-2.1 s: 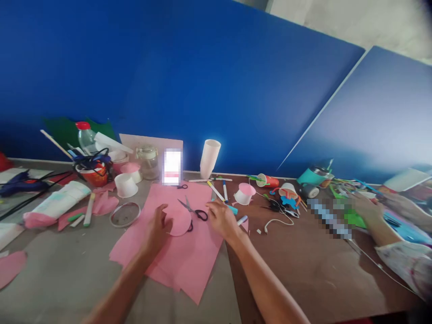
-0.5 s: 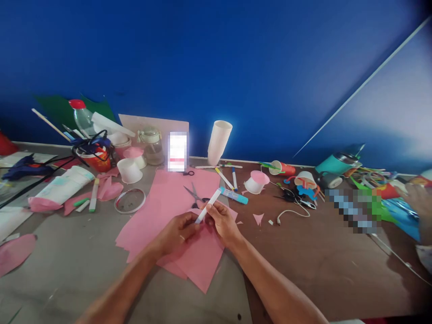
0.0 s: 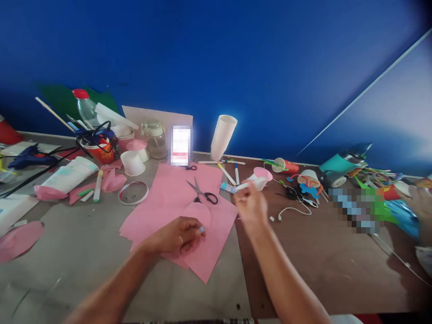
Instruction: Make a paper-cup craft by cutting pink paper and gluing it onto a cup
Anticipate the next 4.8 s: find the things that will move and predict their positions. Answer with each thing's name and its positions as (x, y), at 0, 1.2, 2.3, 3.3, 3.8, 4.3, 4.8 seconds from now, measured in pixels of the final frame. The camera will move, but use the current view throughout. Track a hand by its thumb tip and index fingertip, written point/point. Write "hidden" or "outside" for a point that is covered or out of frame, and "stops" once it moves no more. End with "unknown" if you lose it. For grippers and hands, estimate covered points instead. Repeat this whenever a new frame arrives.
white marker pen: (244, 185) (219, 204) (223, 208) (210, 215) (211, 215) (207, 218) (214, 210)
small pale purple marker cap: (202, 230) (176, 202) hidden hidden hidden hidden hidden
left hand: (207, 227)/(204, 236) (184, 201)/(184, 202) (189, 217)/(192, 214) (190, 229)/(192, 214) stops
right hand: (246, 181)/(242, 194) (210, 207)/(208, 199) (223, 199)/(212, 207) (200, 213)/(200, 219) (199, 213)/(199, 220) (195, 219)/(194, 222) (207, 206)/(205, 211)

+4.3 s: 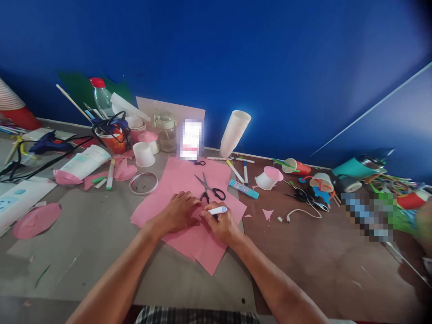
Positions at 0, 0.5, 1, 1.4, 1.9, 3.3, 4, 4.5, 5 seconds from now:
white marker pen: (217, 211) (225, 203) (234, 197) (228, 203) (222, 205) (222, 207) (182, 173) (163, 169) (165, 177)
small pale purple marker cap: hidden hidden (187, 191) (187, 188) (197, 197) hidden hidden hidden (160, 187)
left hand: (197, 221)/(199, 207) (196, 220)/(200, 204) (195, 193)/(199, 188) (195, 190)/(192, 190) (194, 199)/(204, 194) (202, 209)/(216, 196) (170, 181)/(175, 173) (164, 182)/(158, 168) (187, 190)/(190, 188)
right hand: (203, 211)/(202, 214) (216, 199)/(214, 205) (233, 193)/(226, 195) (236, 200)/(221, 197) (230, 201)/(216, 202) (225, 198)/(215, 204) (213, 204)/(213, 195) (213, 208)/(208, 195) (217, 203)/(214, 194)

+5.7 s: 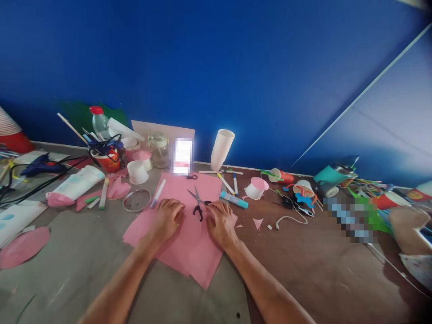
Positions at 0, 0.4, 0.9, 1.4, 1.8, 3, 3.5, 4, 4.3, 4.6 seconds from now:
pink paper circle: (192, 227) (192, 227) (192, 227) (190, 230) (200, 214) (199, 207) (192, 202) (185, 196) stops
large black-handled scissors: (200, 202) (200, 202) (200, 202) (200, 202) (200, 202) (200, 202) (198, 212) (201, 210) stops
left hand: (182, 209)/(185, 210) (182, 210)/(185, 214) (182, 211)/(185, 215) (186, 215)/(186, 217) (191, 212)/(184, 218) (191, 212)/(181, 217) unknown
right hand: (209, 215)/(204, 209) (193, 229)/(195, 214) (198, 223)/(202, 223) (201, 222)/(202, 227) (213, 207)/(215, 214) (212, 208)/(213, 217) (201, 213)/(203, 204) (206, 215)/(207, 207) stops

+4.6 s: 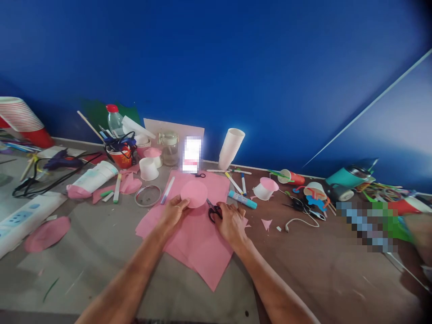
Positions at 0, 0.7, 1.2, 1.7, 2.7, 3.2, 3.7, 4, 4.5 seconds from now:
pink paper circle: (194, 193) (191, 192) (183, 187) (186, 190) (180, 185) (183, 185) (187, 189) stops
large black-handled scissors: (213, 209) (216, 208) (219, 210) (220, 212) (206, 220) stops
left hand: (193, 197)/(192, 197) (188, 196)/(185, 197) (182, 191)/(177, 192) (186, 192)/(182, 195) (181, 190)/(177, 191) (185, 191)/(182, 191) (189, 194)/(188, 196) stops
right hand: (216, 213)/(216, 207) (219, 215)/(218, 207) (221, 220)/(213, 215) (222, 223)/(212, 212) (203, 231)/(203, 224) stops

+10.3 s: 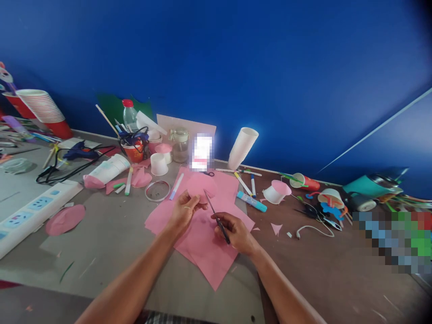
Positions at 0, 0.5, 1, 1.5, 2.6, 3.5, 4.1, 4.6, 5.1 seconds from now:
pink paper circle: (202, 187) (202, 188) (202, 188) (202, 188) (198, 186) (198, 191) (218, 204) (216, 206) (208, 202)
large black-handled scissors: (217, 218) (218, 216) (217, 215) (217, 216) (224, 208) (225, 212) (236, 221) stops
left hand: (202, 195)/(201, 199) (203, 196)/(201, 200) (203, 195)/(202, 199) (203, 195)/(202, 198) (199, 192)/(196, 196) (205, 197)/(203, 199) (219, 213)/(223, 211) (221, 217)/(220, 222) (211, 203)/(203, 214)
right hand: (211, 228)/(210, 221) (211, 228)/(210, 220) (211, 227)/(209, 220) (212, 226)/(209, 219) (225, 219)/(226, 205) (227, 212)/(222, 207) (226, 212)/(229, 219) (224, 213)/(228, 220) (243, 204)/(237, 201)

